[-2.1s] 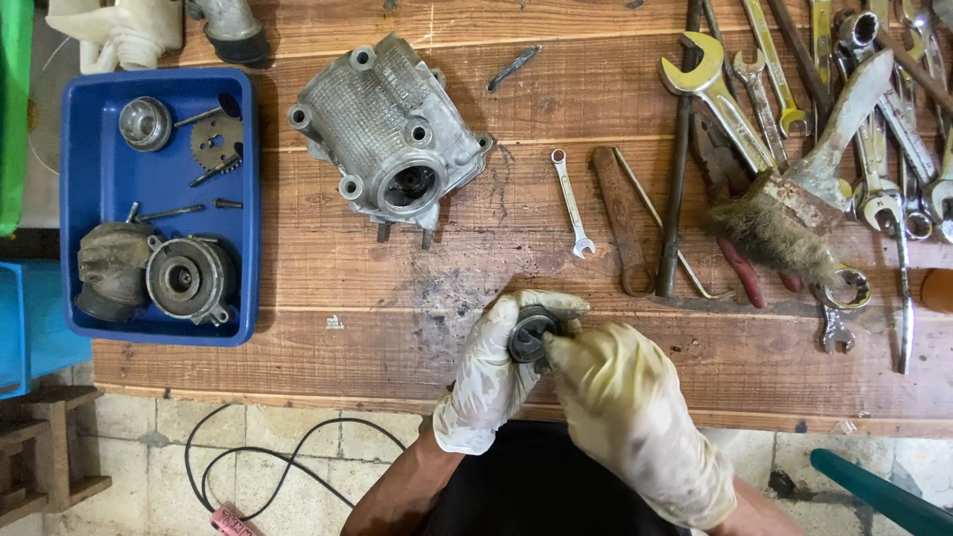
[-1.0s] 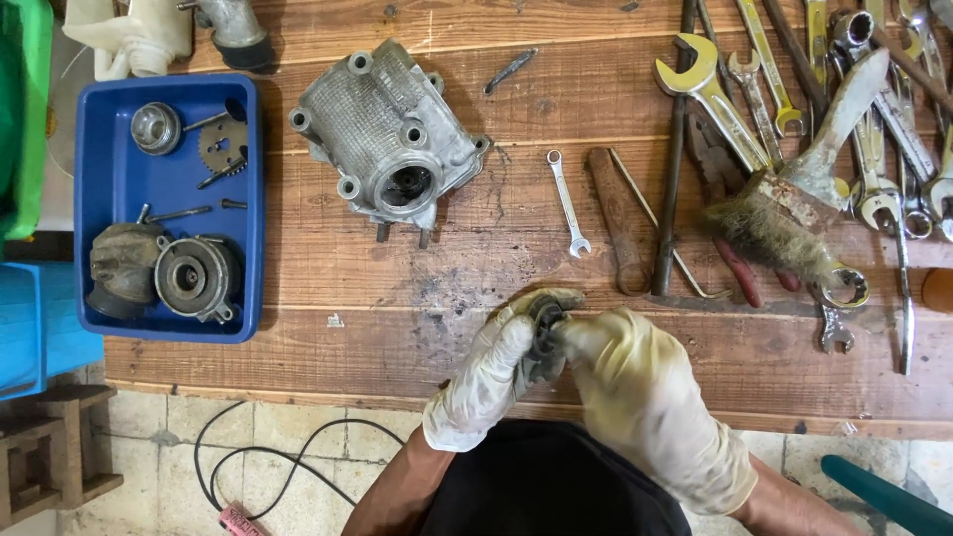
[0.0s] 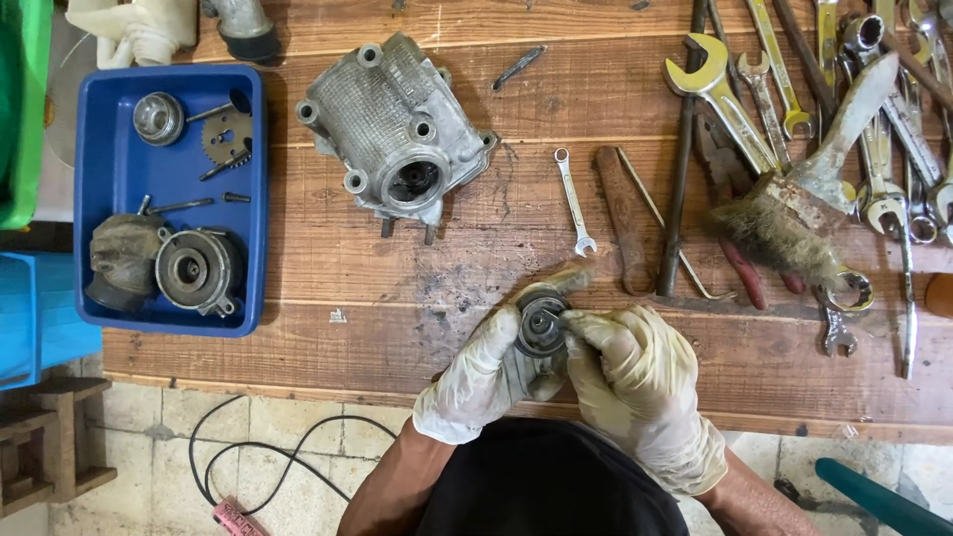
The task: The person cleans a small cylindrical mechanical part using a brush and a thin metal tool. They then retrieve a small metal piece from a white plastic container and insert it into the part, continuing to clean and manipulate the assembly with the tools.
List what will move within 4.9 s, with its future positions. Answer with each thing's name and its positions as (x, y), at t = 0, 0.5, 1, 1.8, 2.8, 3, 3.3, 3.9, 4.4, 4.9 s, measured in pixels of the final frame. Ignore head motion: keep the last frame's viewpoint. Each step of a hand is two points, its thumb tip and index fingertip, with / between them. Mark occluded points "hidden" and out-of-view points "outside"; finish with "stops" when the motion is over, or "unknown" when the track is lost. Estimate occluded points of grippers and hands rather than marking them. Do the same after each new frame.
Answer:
small cylindrical metal part: (542, 326) (536, 338) (547, 324) (545, 329) (553, 338) (550, 341) (554, 339) (561, 336) (551, 330) (552, 337)
thin metal scraper blade: (557, 317) (548, 337) (550, 328) (561, 338) (565, 339) (564, 347) (563, 338) (576, 331) (563, 329) (563, 331)
left hand: (510, 309)/(585, 278) (518, 300)/(575, 326) (522, 317)/(573, 290) (518, 302)/(585, 287) (544, 295)/(607, 326) (546, 297)/(607, 325) (547, 302)/(603, 325) (538, 340)/(590, 288) (527, 324)/(558, 304) (530, 326)/(559, 298)
right hand: (576, 334)/(574, 320) (574, 367)/(564, 348) (566, 341)/(562, 326) (585, 352)/(580, 333) (584, 370)/(562, 344) (592, 356)/(572, 342) (583, 355)/(566, 339) (579, 347)/(582, 333) (580, 336)/(581, 324) (597, 334)/(576, 326)

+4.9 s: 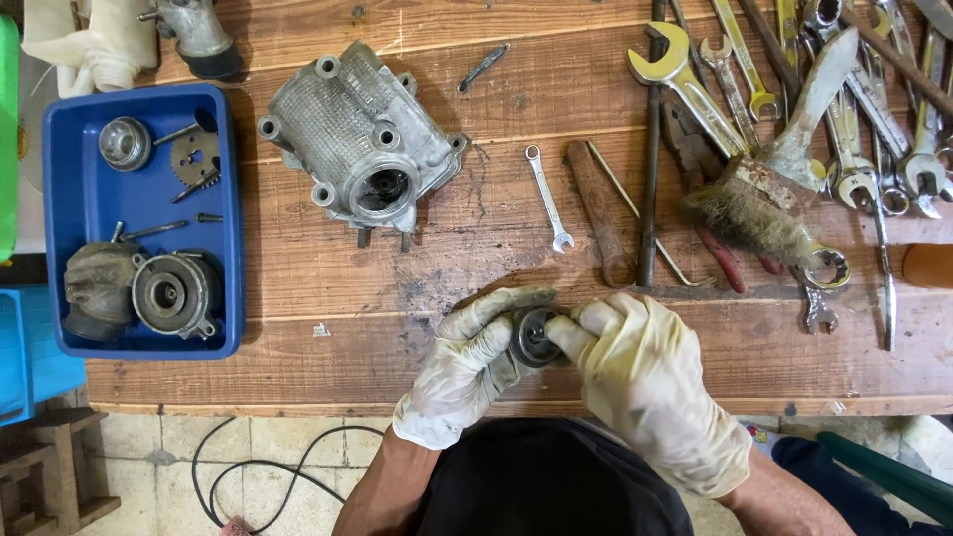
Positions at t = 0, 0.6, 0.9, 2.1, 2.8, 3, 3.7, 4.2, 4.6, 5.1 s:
small cylindrical metal part: (535, 337) (533, 334) (542, 330) (526, 331) (533, 335) (529, 339) (519, 342) (522, 347) (522, 342) (513, 335)
thin metal scraper blade: (546, 329) (555, 330) (552, 330) (547, 338) (564, 317) (576, 315) (558, 337) (556, 345) (552, 331) (554, 336)
left hand: (511, 327)/(540, 296) (536, 362)/(547, 290) (523, 340)/(548, 291) (507, 351)/(526, 292) (503, 352)/(516, 310) (496, 337)/(519, 307) (514, 335)/(527, 312) (519, 339)/(536, 318) (518, 338)/(535, 316) (502, 322)/(526, 294)
right hand: (580, 330)/(558, 324) (559, 338)/(554, 320) (580, 330)/(558, 318) (581, 337)/(588, 331) (590, 326)/(583, 319) (597, 324)/(604, 319) (568, 346)/(575, 339) (565, 358)/(576, 351) (558, 344)/(571, 335) (570, 348)/(570, 329)

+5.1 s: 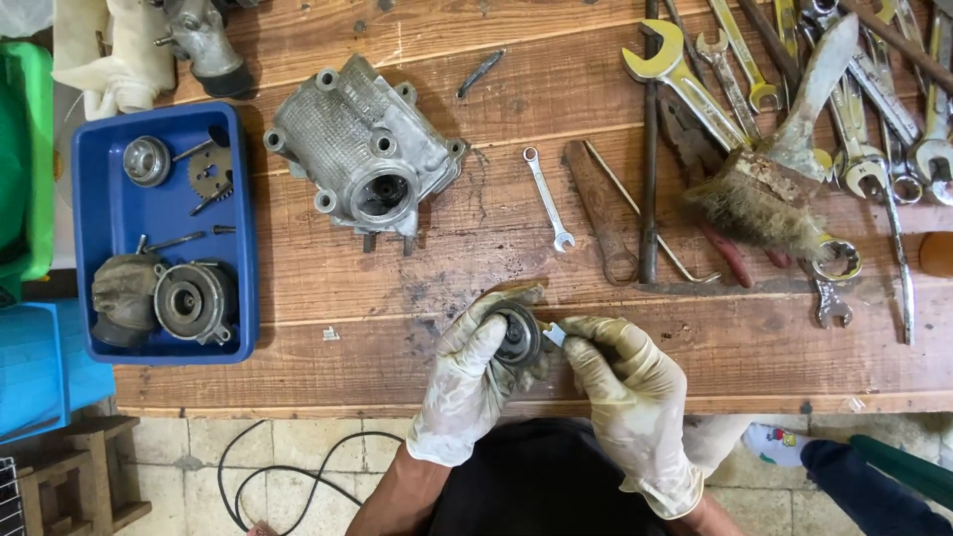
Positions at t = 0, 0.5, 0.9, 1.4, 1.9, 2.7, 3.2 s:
thin metal scraper blade: (555, 333) (553, 306) (556, 303) (544, 321) (540, 319) stops
left hand: (502, 321)/(527, 293) (500, 314)/(530, 273) (510, 333)/(526, 273) (528, 328)/(547, 294) (524, 317)/(542, 289) (517, 319)/(540, 297) (518, 321)/(536, 289)
right hand: (571, 345)/(571, 327) (559, 341)/(553, 314) (557, 349)/(556, 317) (564, 374)/(536, 340) (545, 358)/(534, 329) (561, 365)/(535, 338) (547, 361)/(528, 338)

